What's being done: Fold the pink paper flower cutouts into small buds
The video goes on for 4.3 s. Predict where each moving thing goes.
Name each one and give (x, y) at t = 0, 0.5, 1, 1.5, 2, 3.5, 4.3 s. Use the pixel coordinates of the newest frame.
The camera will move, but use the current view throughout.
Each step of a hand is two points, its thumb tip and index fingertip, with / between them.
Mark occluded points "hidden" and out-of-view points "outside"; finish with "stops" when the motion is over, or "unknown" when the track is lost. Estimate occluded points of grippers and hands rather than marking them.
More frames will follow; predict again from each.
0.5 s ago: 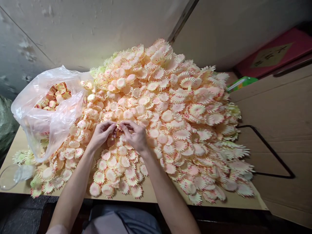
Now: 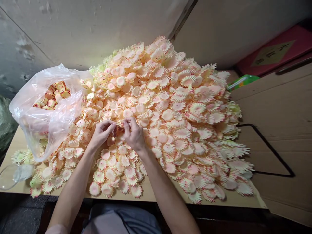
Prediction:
left hand: (116, 125)/(116, 128) (123, 128)/(123, 132) (122, 127)/(119, 137) (118, 126)/(117, 126) (115, 124)/(112, 132) (122, 127)/(119, 126) (120, 126)/(117, 129)
right hand: (124, 122)/(123, 124) (137, 117)/(134, 119) (128, 120)/(127, 121) (140, 115)/(138, 116) (116, 128)/(117, 121) (122, 123)/(123, 119) (126, 121)/(125, 124)

